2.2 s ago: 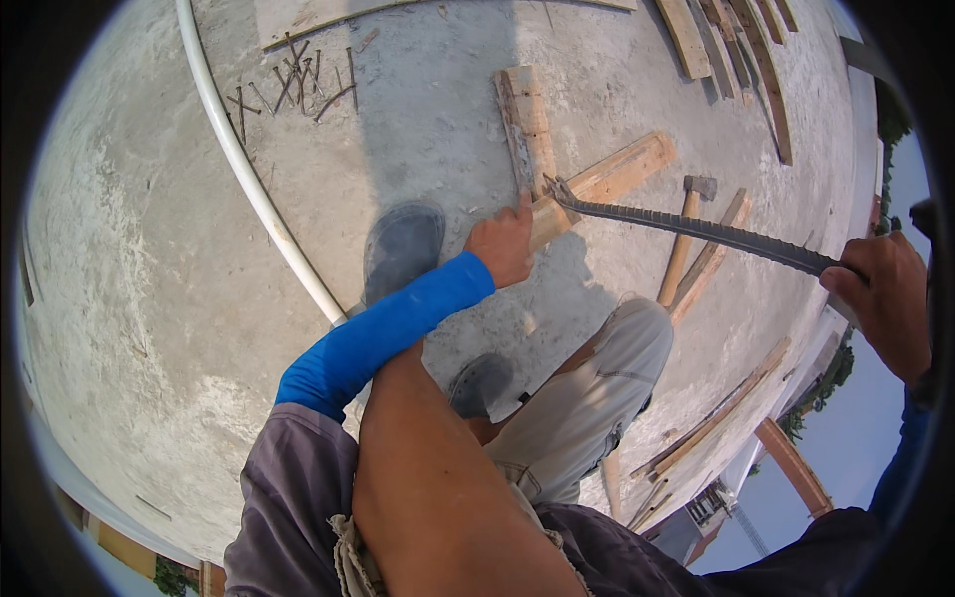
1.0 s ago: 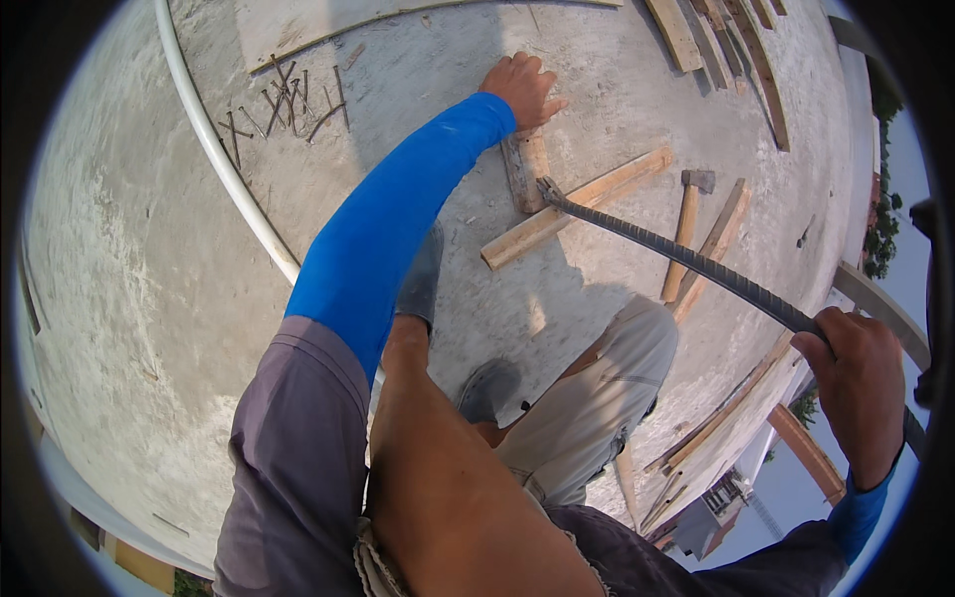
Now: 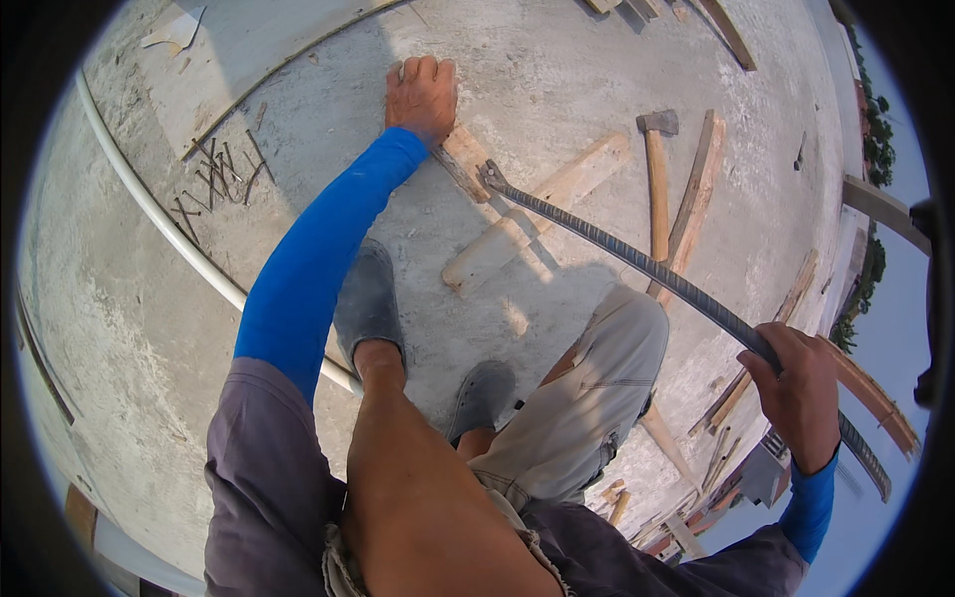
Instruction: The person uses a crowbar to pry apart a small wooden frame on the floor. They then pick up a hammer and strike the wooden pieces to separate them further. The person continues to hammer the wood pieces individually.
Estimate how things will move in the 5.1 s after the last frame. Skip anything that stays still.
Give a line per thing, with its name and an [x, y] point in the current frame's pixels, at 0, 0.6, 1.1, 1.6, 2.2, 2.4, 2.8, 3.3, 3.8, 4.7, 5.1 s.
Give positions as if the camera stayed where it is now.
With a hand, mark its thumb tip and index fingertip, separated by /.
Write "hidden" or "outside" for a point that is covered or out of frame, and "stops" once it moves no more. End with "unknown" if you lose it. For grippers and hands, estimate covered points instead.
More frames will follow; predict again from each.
rebar crowbar: [694, 296] [684, 290] [679, 277] [703, 276] [681, 327] [664, 339] [665, 388] [651, 388] [679, 338] [656, 317] [657, 305]
wooden-handled hatchet: [658, 176] [658, 176] [658, 176] [658, 176] [658, 176] [658, 176] [658, 176] [658, 176] [658, 176] [658, 159] [572, 219]
short wooden block: [460, 154] [442, 132] stops
pale flat wooden slat: [537, 209] [545, 203] [549, 193] [551, 181] [544, 260] stops
left hand: [451, 89]/[447, 74] [485, 224]/[468, 191] [488, 269]/[480, 219] [490, 260]/[484, 206] [537, 271]/[534, 252] [618, 165]/[623, 160] [643, 212]/[651, 192] [638, 196]/[626, 178] [549, 316]/[542, 313] [669, 214]/[668, 188] [525, 283]/[530, 240]
right hand: [749, 359]/[764, 343] [751, 358]/[765, 344] [764, 354]/[777, 341] [771, 345]/[781, 330] [716, 385]/[729, 364] [696, 395]/[709, 376] [674, 418]/[681, 413] [659, 424]/[675, 412] [716, 416]/[733, 390] [723, 459]/[738, 437] [749, 431]/[759, 409]

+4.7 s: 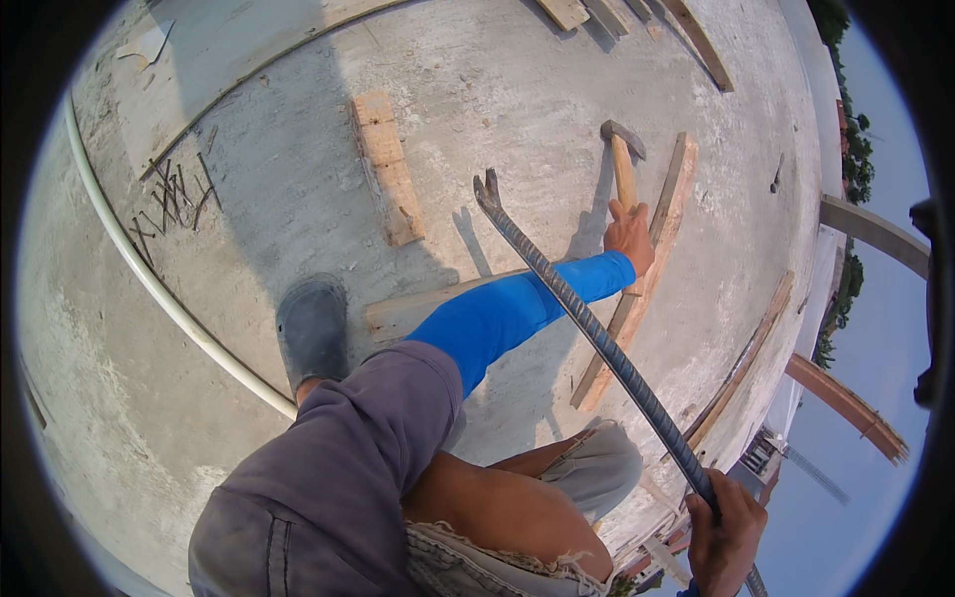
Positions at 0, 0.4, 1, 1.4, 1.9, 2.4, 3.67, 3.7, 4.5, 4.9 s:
rebar crowbar: [615, 358] [614, 349] [650, 356] [663, 340] [670, 299] [631, 229] [644, 225] [641, 216] [664, 328] [581, 391]
wooden-handled hatchet: [625, 187] [523, 254] [395, 246] [384, 255] [386, 246] [385, 246] [385, 255] stops
short wooden block: [388, 167] [388, 167] [388, 167] [388, 167] [388, 167] [388, 167] [398, 184] [399, 182] [387, 186] [377, 183]
left hand: [636, 244]/[636, 217] [473, 321]/[478, 276] [367, 300]/[375, 246] [368, 305]/[376, 246] [368, 286]/[382, 227] [366, 284]/[383, 222] [397, 103]/[392, 92] [395, 103]/[391, 91] [397, 106]/[392, 94] [384, 109]/[384, 102]
right hand: [687, 507]/[704, 485] [714, 484]/[726, 460] [760, 458]/[772, 428] [782, 438]/[795, 409] [798, 367]/[804, 342] [842, 253]/[851, 248] [826, 259]/[839, 238] [824, 242]/[835, 215] [745, 390]/[757, 350] [645, 468]/[660, 430]

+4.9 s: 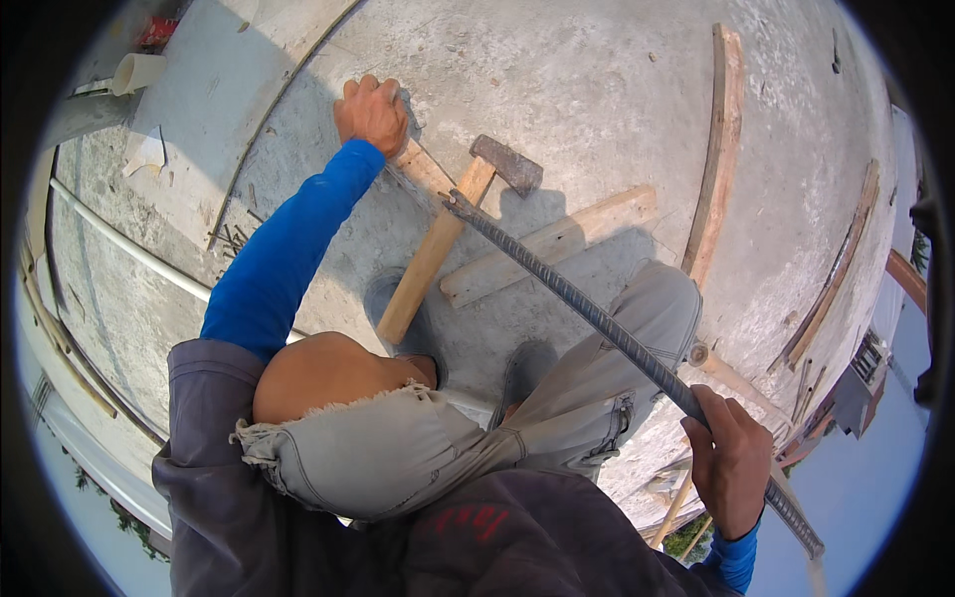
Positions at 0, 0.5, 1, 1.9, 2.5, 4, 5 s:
rebar crowbar: [627, 343] [574, 322] [611, 273] [541, 269] [536, 251] [613, 218] [650, 221]
short wooden block: [416, 167] [409, 160] [405, 148] [410, 146] [417, 155] [395, 162] [395, 162]
left hand: [394, 101]/[391, 94] [386, 94]/[387, 89] [384, 83]/[385, 78] [384, 84]/[387, 81] [395, 121]/[388, 103] [253, 248]/[247, 247] [272, 223]/[263, 229]
right hand: [689, 421]/[703, 383] [645, 406]/[651, 385] [688, 340]/[688, 332] [603, 332]/[599, 330] [607, 333]/[602, 331] [628, 358]/[621, 357] [633, 337]/[624, 337]

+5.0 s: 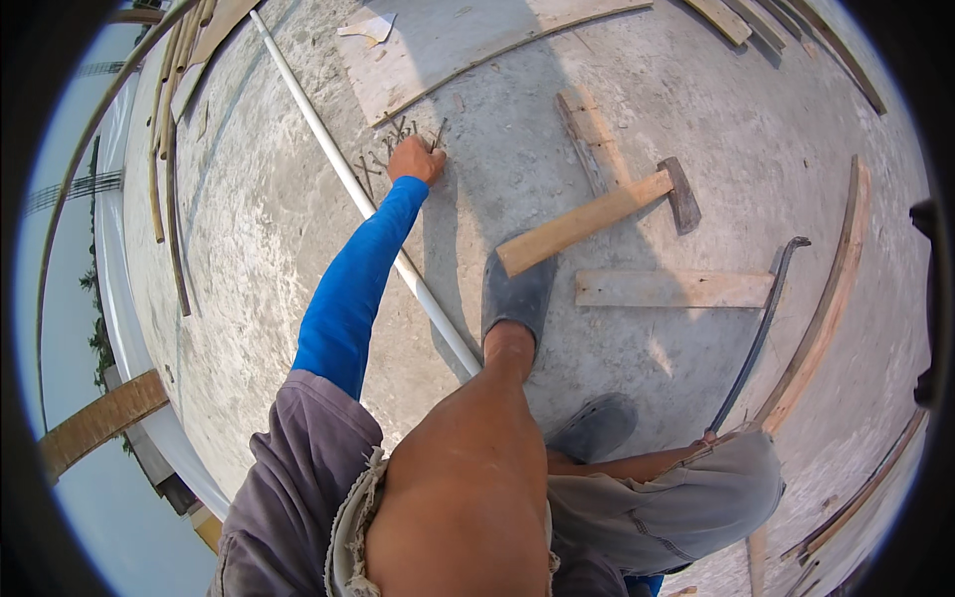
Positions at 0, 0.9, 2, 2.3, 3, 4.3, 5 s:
rebar crowbar: [761, 336] [758, 341] [759, 335] [751, 343] [764, 368] [775, 334] [775, 334]
short wooden block: [592, 142] [592, 142] [592, 142] [592, 142] [592, 142] [589, 136] [670, 89]
pale flat wooden slat: [675, 290] [675, 290] [675, 290] [675, 290] [675, 290] [694, 299] [755, 130]
pile of rusty nails: [400, 149] [391, 151] [388, 143] [383, 138] [391, 134] [378, 156] [378, 156]
left hand: [439, 152]/[426, 154] [426, 147]/[435, 130] [408, 157]/[416, 146] [402, 158]/[405, 146] [438, 148]/[435, 134] [653, 201]/[626, 165] [679, 124]/[633, 76]
right hand: [701, 449]/[690, 449] [709, 434]/[697, 435] [703, 427]/[696, 423] [699, 428]/[691, 424] [691, 437]/[692, 444] [708, 284]/[724, 297] [772, 165]/[764, 124]

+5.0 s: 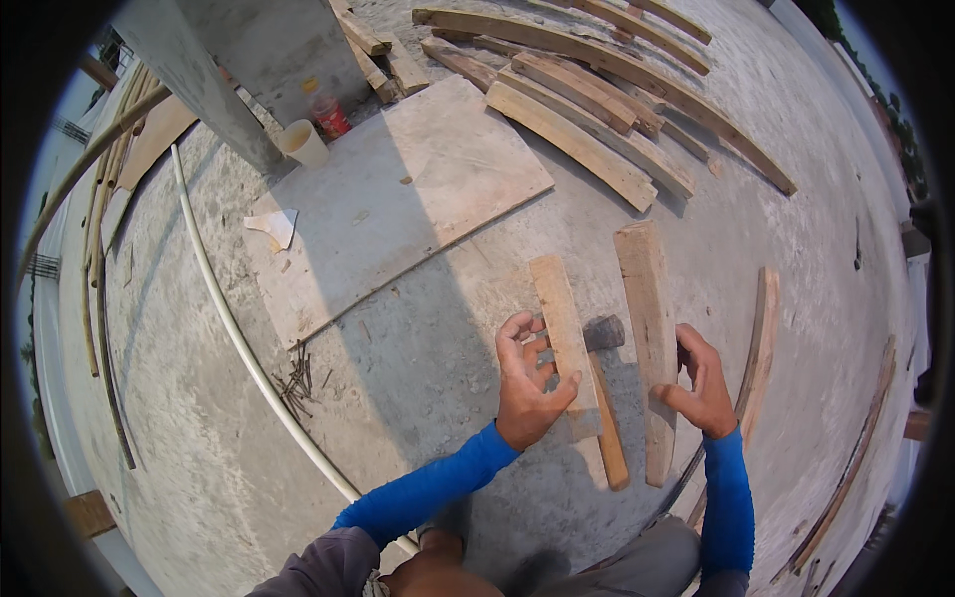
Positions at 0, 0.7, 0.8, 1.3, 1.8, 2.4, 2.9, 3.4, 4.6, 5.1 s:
short wooden block: [564, 343] [627, 307] [646, 312] hidden hidden hidden hidden hidden hidden hidden
pale flat wooden slat: [651, 343] [661, 305] [658, 276] [696, 148] [598, 94] [609, 90] stops
grey plank with nails: [404, 64] [404, 64] [404, 64] [404, 64] [404, 64] [401, 68] [415, 88] [482, 198] [439, 170] [484, 163]
yellowish wooden plank: [573, 142] [573, 142] [573, 142] [573, 142] [573, 142] [573, 142] [573, 142] [573, 142] [554, 130] [546, 212]
left hand: [572, 374]/[530, 319] [429, 238]/[413, 206] [402, 224]/[382, 197] [387, 241]/[371, 215] [385, 258]/[369, 231] [385, 262]/[370, 232] [384, 257]/[370, 227] [381, 240]/[368, 214] [440, 240]/[439, 228] [443, 269]/[443, 223]
right hand: [663, 392]/[660, 338] [618, 336]/[643, 281] [635, 326]/[657, 261] [695, 164]/[681, 95] [511, 52]/[519, 19] [392, 87]/[409, 84] [478, 110]/[463, 124] [555, 266]/[522, 271] [596, 186]/[620, 159] [544, 286]/[578, 281]

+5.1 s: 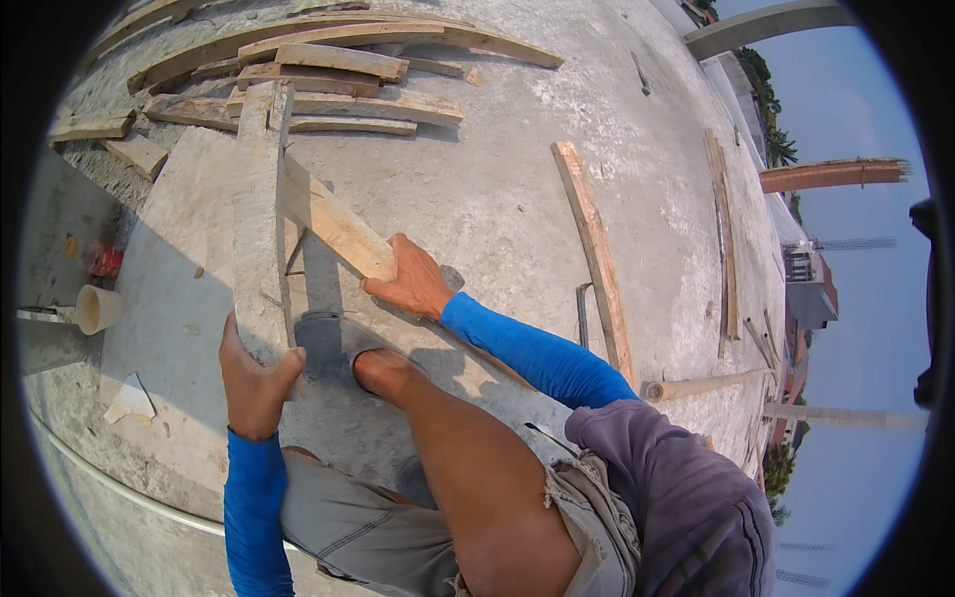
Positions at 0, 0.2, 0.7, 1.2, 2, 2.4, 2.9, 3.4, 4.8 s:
wooden-handled hatchet: [468, 329] [468, 329] [468, 329] [468, 329] [468, 331] [472, 349] [498, 324] [474, 310] [456, 296]
grey plank with nails: [261, 224] [302, 215] [367, 254] [377, 330] [351, 318] [338, 315] [348, 315] [355, 306] [344, 298]
yellowish wooden plank: [336, 221] [374, 273] [406, 309] [371, 336] stops
left hand: [294, 351]/[262, 305] [321, 339]/[300, 288] [349, 379]/[317, 317] [365, 433]/[342, 379] [326, 407]/[334, 374] [317, 400]/[330, 382] [327, 405]/[282, 374] [330, 391]/[297, 373] [323, 377]/[294, 355]
right hand: [371, 283]/[395, 258] [408, 349]/[432, 321] [409, 359]/[410, 349] [437, 371]/[442, 353] [492, 364]/[503, 346] [481, 379]/[478, 368] [491, 362]/[496, 348] [485, 347]/[490, 323] [471, 329]/[469, 298]

